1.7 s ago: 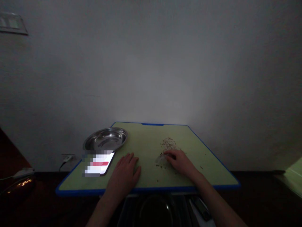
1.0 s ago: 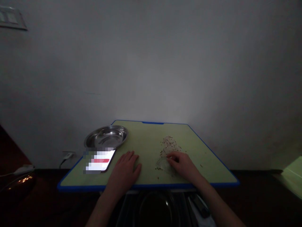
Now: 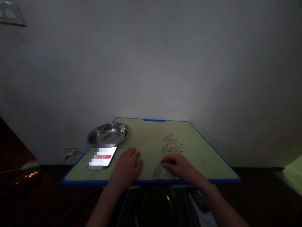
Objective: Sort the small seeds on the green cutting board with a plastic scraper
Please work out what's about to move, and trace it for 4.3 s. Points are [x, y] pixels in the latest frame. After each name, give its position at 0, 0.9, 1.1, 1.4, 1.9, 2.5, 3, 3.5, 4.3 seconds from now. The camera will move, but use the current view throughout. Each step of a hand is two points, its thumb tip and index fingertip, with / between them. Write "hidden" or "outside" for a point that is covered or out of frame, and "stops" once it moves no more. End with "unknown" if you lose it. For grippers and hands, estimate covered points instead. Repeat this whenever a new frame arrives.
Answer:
clear plastic protractor scraper: [163, 172] [180, 159] [180, 159] [181, 160] [180, 159] [180, 159] [180, 159] [180, 160] [196, 142]
stainless steel bowl: [108, 135] [108, 135] [108, 135] [112, 132] [114, 128] [115, 129] [115, 129] [112, 132] [113, 132]
left hand: [142, 161]/[140, 154] [101, 155]/[91, 156] [107, 154]/[97, 155] [109, 150]/[102, 146] [111, 146]/[107, 142] [104, 137]/[100, 131] [113, 138]/[110, 133] [109, 145]/[104, 144] [145, 158]/[143, 152]
right hand: [164, 165]/[160, 166] [186, 157]/[184, 159] [187, 157]/[184, 160] [187, 157]/[184, 159] [187, 157]/[184, 160] [187, 157]/[184, 158] [187, 157]/[184, 159] [187, 157]/[184, 159] [200, 139]/[200, 142]

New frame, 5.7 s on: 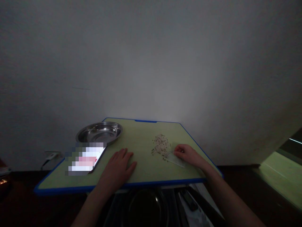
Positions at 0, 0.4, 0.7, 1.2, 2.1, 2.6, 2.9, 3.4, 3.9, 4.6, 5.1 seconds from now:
clear plastic protractor scraper: [176, 158] [174, 156] [172, 159] [178, 164] [179, 168] [173, 162] [169, 161] [165, 163] [156, 174] [172, 156] [164, 143]
right hand: [175, 152]/[175, 155] [174, 151]/[175, 153] [172, 153]/[172, 155] [179, 157]/[180, 160] [177, 160]/[179, 164] [172, 154]/[173, 157] [170, 153]/[171, 157] [165, 155]/[166, 158] [158, 165]/[158, 169] [171, 154]/[172, 156] [164, 141]/[165, 143]

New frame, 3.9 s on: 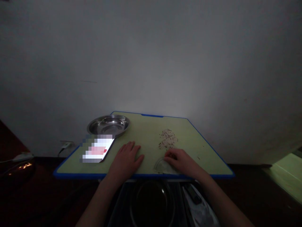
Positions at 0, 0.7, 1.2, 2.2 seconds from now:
clear plastic protractor scraper: [164, 166] [179, 150] [171, 137] [169, 123]
right hand: [165, 158]/[166, 162] [179, 148]/[180, 150] [171, 135]/[172, 137] [169, 120]/[171, 120]

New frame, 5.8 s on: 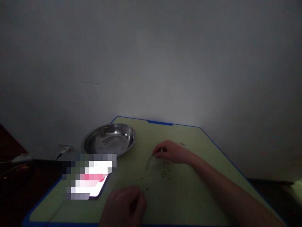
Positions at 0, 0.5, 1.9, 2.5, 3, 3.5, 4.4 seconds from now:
clear plastic protractor scraper: [155, 162] [141, 172] [159, 153] [172, 159] [179, 169] [180, 172] [179, 170]
left hand: [140, 195]/[134, 213] [131, 186]/[124, 204] [143, 184]/[137, 201] [141, 184]/[143, 168] [140, 190]/[143, 167] unknown
right hand: [155, 157]/[152, 157] [139, 166]/[135, 167] [161, 147]/[158, 148] [174, 151]/[172, 155] [183, 162]/[180, 169] stops

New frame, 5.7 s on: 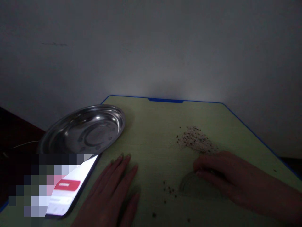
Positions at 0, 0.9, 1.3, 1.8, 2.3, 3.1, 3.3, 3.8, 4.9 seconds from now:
clear plastic protractor scraper: [198, 185] [193, 185] [193, 177] [193, 188] [192, 184] [192, 180] [190, 183] [191, 183] [186, 178]
right hand: [198, 173]/[194, 179] [195, 172]/[192, 179] [194, 168]/[192, 174] [194, 176]/[189, 180] [193, 171]/[189, 176] [194, 172]/[188, 174] [193, 173]/[187, 176] [193, 175]/[187, 177] [191, 167]/[185, 172]

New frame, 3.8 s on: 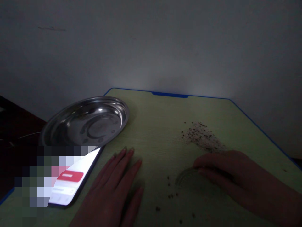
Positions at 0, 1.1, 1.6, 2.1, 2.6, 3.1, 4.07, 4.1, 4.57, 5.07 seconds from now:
clear plastic protractor scraper: [196, 179] [191, 174] [188, 179] [182, 176] [172, 203] outside outside [180, 226] outside [207, 184]
left hand: [139, 194]/[142, 164] [140, 195]/[141, 164] [140, 193]/[142, 164] [135, 190]/[142, 165] [129, 186]/[140, 165] stops
right hand: [199, 171]/[191, 173] [197, 163]/[190, 168] [191, 165]/[186, 173] [185, 166]/[181, 170] [170, 186]/[168, 187] [176, 208]/[176, 212] [182, 209]/[178, 217] [180, 208]/[177, 216] [173, 215]/[172, 223] [216, 173]/[219, 186]

